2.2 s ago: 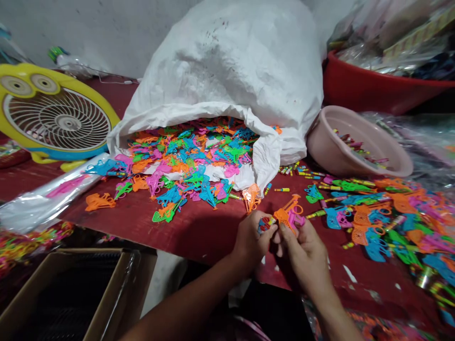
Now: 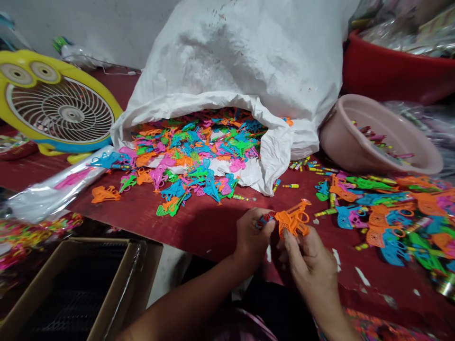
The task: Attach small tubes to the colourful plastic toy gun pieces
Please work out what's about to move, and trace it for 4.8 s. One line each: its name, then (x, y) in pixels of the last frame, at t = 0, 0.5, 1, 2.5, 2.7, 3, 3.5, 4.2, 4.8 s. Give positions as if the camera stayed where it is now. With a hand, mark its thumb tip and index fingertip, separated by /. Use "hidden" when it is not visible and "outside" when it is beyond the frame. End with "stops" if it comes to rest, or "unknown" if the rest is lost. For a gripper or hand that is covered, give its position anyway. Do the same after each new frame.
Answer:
bunch of small colourful tubes: (264, 220) (272, 225) hidden (245, 208) (249, 206) (258, 209) (259, 214) (265, 218) (268, 220)
blue and pink toy gun pieces: hidden hidden hidden (267, 207) (273, 207) (276, 213) (282, 223) (290, 216) (291, 215)
right hand: (284, 238)/(285, 241) (292, 226)/(291, 235) (281, 197)/(277, 189) (275, 210)/(273, 205) (289, 210)/(275, 202) (276, 217)/(272, 201) (287, 216)/(291, 210) (291, 211)/(289, 203) (292, 209)/(289, 202)

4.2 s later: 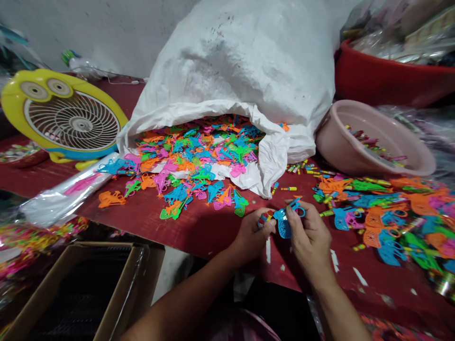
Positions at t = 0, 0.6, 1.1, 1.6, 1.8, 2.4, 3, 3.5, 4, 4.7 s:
bunch of small colourful tubes: (264, 220) (267, 222) (248, 215) (243, 210) (241, 208) (248, 202) (253, 207) (272, 214) (265, 213) (210, 208)
blue and pink toy gun pieces: (287, 218) (288, 217) (337, 208) hidden hidden hidden hidden hidden hidden hidden
small yellow-green striped tube: (278, 260) (278, 260) (278, 260) (278, 260) (258, 222) hidden hidden hidden hidden hidden
left hand: (277, 221)/(279, 224) (277, 224)/(277, 233) (261, 209)/(264, 203) unknown
right hand: (288, 213)/(286, 205) (289, 210)/(286, 204) (344, 193)/(340, 194) (273, 226)/(259, 219) (269, 218)/(261, 217) (294, 193)/(285, 192) (274, 186)/(274, 180) (278, 218)/(274, 206) (274, 213)/(278, 195) (245, 201)/(244, 192)

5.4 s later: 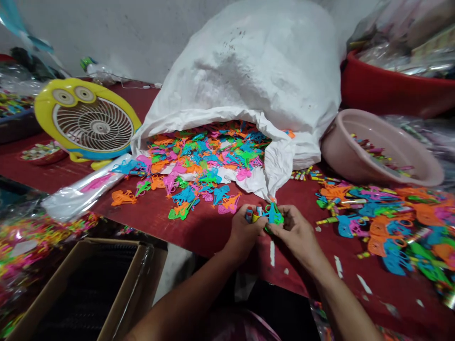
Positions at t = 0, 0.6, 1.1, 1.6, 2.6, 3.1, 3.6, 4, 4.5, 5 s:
bunch of small colourful tubes: (252, 217) (276, 221) (272, 220) (276, 226) (273, 227) (246, 226) (223, 220) (245, 215) (257, 215) (263, 221)
green and blue toy gun pieces: (273, 216) (291, 230) (297, 235) (306, 229) (338, 222) hidden hidden hidden hidden hidden
pink and orange toy gun pieces: (228, 206) (228, 206) (228, 206) (228, 206) (228, 206) (228, 206) (250, 205) (272, 222) (295, 226) (288, 225)
left hand: (267, 217)/(260, 214) (298, 226)/(287, 222) (287, 225)/(281, 221) (287, 231)/(282, 230) (286, 229)/(280, 220) (266, 228)/(259, 220) (238, 215)/(233, 220) (266, 220)/(260, 222) (278, 219)/(267, 219) (274, 225)/(264, 227)
right hand: (269, 223)/(274, 212) (296, 229)/(297, 220) (298, 229)/(298, 226) (307, 222)/(305, 226) (330, 212)/(327, 216) (269, 204)/(258, 196) (262, 210)/(257, 206) (282, 230)/(281, 202) (293, 227)/(288, 221) (286, 219)/(283, 221)

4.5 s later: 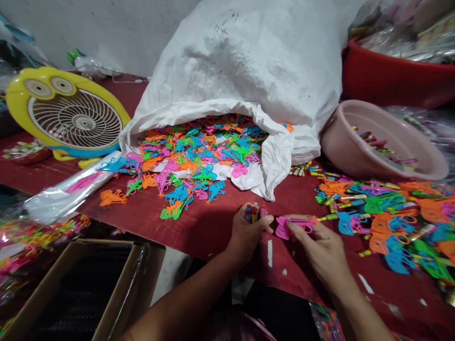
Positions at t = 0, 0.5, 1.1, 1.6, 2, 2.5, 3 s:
bunch of small colourful tubes: (253, 214) (259, 220) (269, 225) (234, 198) (233, 201) (229, 202) (246, 204)
green, blue and pink toy gun pieces: hidden hidden hidden hidden (241, 166) (246, 190) (266, 200)
left hand: (275, 217)/(263, 218) (271, 223)/(261, 226) (274, 226)/(273, 231) (243, 197)/(242, 195) (247, 199)/(242, 203) (240, 192)/(240, 199) (260, 208)/(256, 207)
right hand: (291, 226)/(286, 219) (283, 218)/(281, 220) (281, 213)/(282, 221) (343, 181)/(345, 172) (239, 157)/(244, 150) (260, 199)/(258, 197) (272, 212)/(269, 210)

